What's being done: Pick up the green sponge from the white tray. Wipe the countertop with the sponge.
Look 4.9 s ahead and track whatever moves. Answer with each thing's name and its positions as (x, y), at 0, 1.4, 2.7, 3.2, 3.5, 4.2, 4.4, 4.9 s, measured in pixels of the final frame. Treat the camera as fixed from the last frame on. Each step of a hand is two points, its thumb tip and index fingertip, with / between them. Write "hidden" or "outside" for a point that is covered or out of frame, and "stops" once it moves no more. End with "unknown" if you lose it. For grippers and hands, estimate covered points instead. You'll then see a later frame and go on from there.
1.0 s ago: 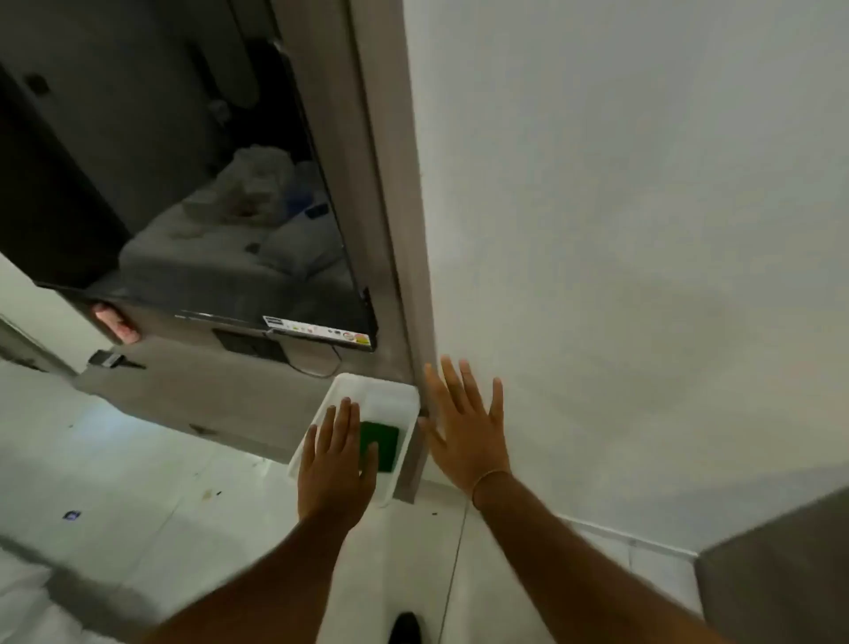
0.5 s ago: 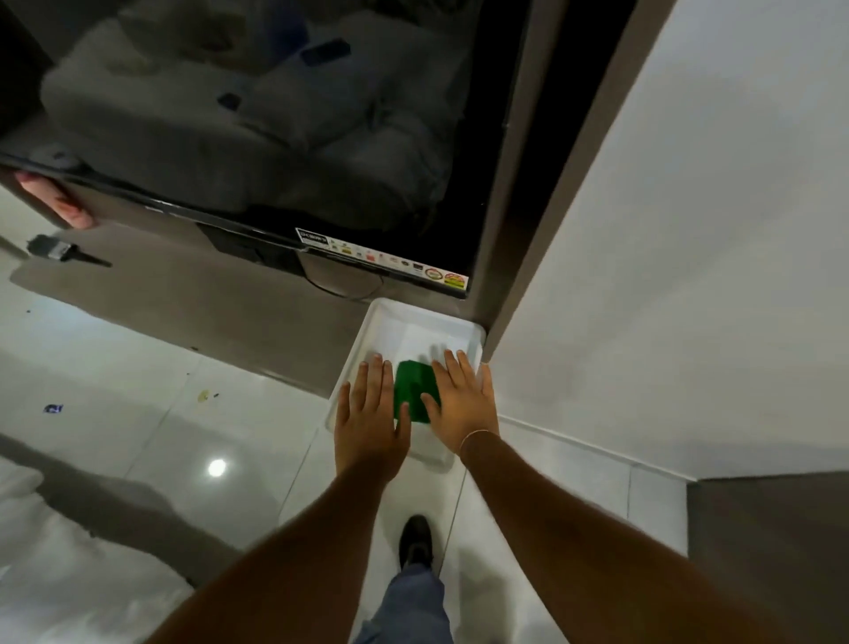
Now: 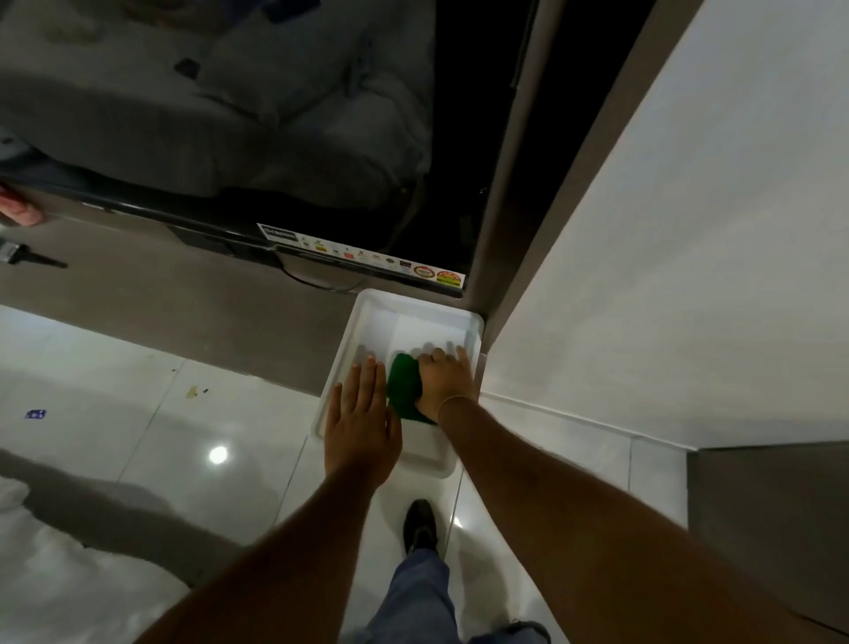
green sponge: (410, 388) outside outside outside outside outside outside outside
left hand: (391, 405)/(376, 362) outside outside outside outside outside outside outside
right hand: (416, 399)/(422, 359) outside outside outside outside outside outside outside

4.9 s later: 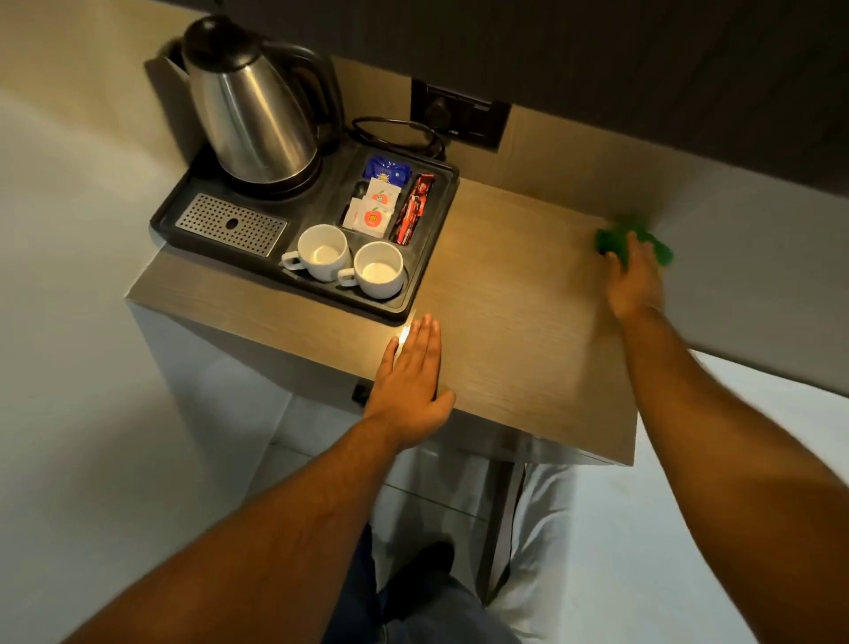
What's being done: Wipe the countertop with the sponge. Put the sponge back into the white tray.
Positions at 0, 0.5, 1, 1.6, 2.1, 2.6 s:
green sponge: (631, 246) (463, 313) (572, 249) (360, 381) (16, 569) outside
left hand: (444, 387)/(433, 322) (441, 386)/(428, 319) (438, 388)/(429, 322) (318, 404)/(289, 331) outside outside
right hand: (612, 258)/(631, 242) (459, 356)/(443, 307) (549, 268)/(560, 237) (358, 401)/(351, 383) (9, 586)/(33, 558) outside

